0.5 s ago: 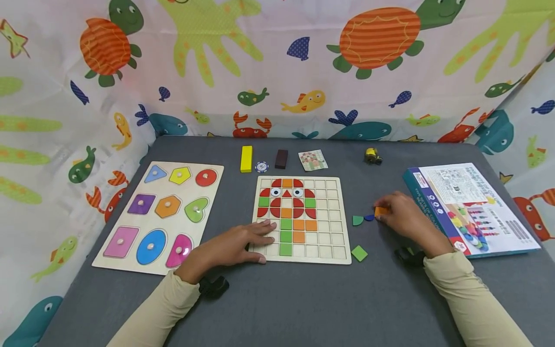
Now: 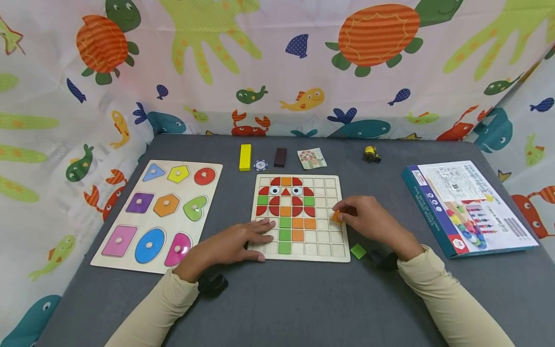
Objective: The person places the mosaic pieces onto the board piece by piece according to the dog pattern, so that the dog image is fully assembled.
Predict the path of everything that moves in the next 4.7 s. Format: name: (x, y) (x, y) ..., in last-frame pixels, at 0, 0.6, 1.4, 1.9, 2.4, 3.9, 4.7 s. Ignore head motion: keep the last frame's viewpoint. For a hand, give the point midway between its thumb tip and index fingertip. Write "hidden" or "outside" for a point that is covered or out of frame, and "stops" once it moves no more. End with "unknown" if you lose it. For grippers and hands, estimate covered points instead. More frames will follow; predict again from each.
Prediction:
orange square tile: (336, 218) (310, 235) stops
teal quarter-circle tile: (355, 218) (355, 218) (354, 216) (351, 217) hidden (322, 224) (322, 224)
green square tile: (358, 252) (358, 252) (358, 252) (358, 252) (358, 252) (357, 252) (344, 250)
right hand: (338, 212) (310, 232) (352, 216) (349, 216) (321, 221) (350, 243) (343, 244)

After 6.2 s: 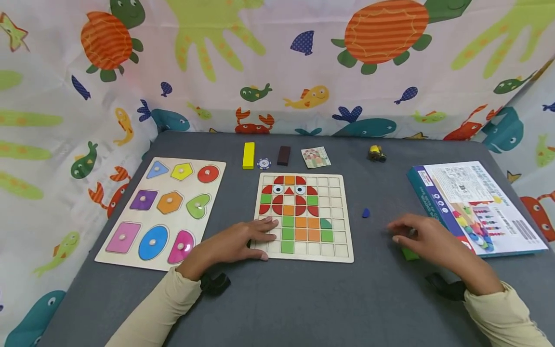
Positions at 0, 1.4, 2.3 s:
green square tile: (409, 254) (329, 248) (328, 251)
right hand: (390, 232) (329, 243) (366, 211)

